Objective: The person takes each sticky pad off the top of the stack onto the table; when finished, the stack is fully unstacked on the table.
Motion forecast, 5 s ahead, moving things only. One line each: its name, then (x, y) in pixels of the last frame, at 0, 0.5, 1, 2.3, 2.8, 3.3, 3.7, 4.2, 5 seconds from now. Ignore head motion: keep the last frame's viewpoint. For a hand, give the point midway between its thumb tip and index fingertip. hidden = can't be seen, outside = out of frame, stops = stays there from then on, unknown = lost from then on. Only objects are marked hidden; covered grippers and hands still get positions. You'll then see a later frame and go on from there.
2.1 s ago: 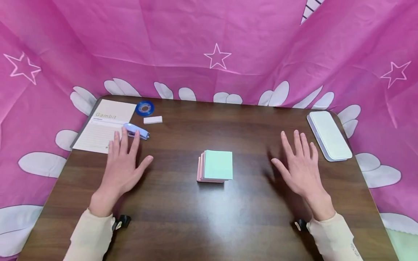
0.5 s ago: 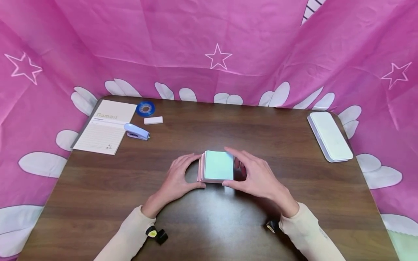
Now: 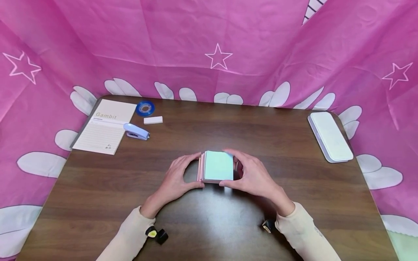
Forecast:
light blue sticky pad: (219, 165) (222, 166) (237, 144) (242, 123) stops
right hand: (215, 167) (217, 166) (232, 146) (238, 125) (238, 123) (240, 122) (237, 131) (221, 153) (212, 167)

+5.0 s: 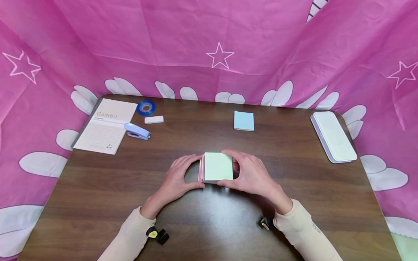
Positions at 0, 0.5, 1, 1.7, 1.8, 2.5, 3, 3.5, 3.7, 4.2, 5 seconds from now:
light green sticky pad: (219, 166) (224, 162) (249, 140) (269, 130) (268, 130) (267, 123) stops
right hand: (213, 167) (217, 163) (241, 142) (261, 130) (261, 129) (260, 124) (263, 124) (257, 129) (250, 131) (225, 152) (212, 167)

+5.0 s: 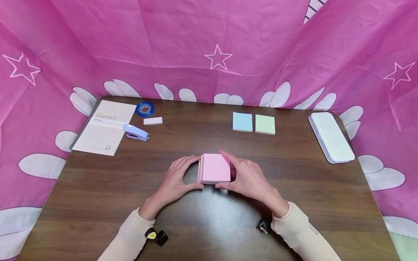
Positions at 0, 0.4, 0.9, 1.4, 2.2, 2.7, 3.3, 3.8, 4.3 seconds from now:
pink sticky pad: (217, 167) (217, 168) (235, 156) (273, 138) (288, 134) (287, 128) stops
right hand: (211, 168) (212, 169) (229, 159) (265, 139) (282, 135) (281, 131) (283, 129) (273, 133) (245, 142)

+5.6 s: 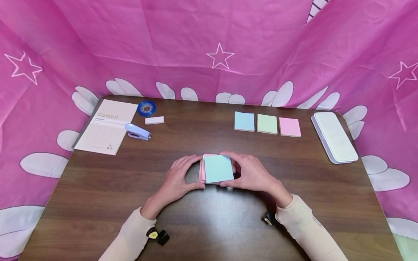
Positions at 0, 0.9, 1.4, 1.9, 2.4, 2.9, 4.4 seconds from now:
light blue sticky pad: (219, 168) (245, 147) stops
right hand: (214, 169) (239, 148) (242, 147) (242, 145) (242, 144) (230, 148) (216, 165)

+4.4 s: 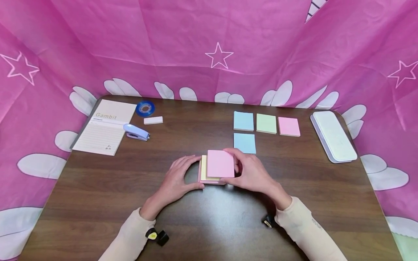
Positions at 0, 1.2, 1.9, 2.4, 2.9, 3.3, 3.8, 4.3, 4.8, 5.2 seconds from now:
pink sticky pad: (221, 164) (270, 146) stops
yellow sticky pad: (205, 169) (205, 169) (205, 169) (205, 169) (205, 169) (205, 169) (205, 169) (214, 170) (228, 168) (255, 157)
right hand: (215, 165) (263, 148) (264, 148) (263, 146) (252, 145) (232, 154) (212, 168) (211, 171) (223, 167) (251, 158)

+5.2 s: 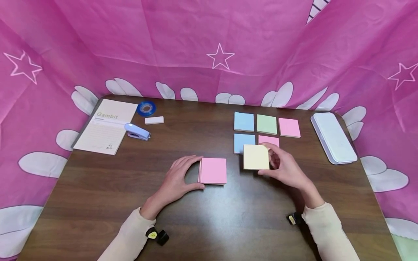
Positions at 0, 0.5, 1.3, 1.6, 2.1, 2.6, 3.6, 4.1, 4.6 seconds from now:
yellow sticky pad: (256, 157) (284, 152) (295, 151) stops
right hand: (251, 159) (278, 154) (289, 153) (288, 152) (290, 150) (276, 146) (224, 163) (209, 170) (208, 171)

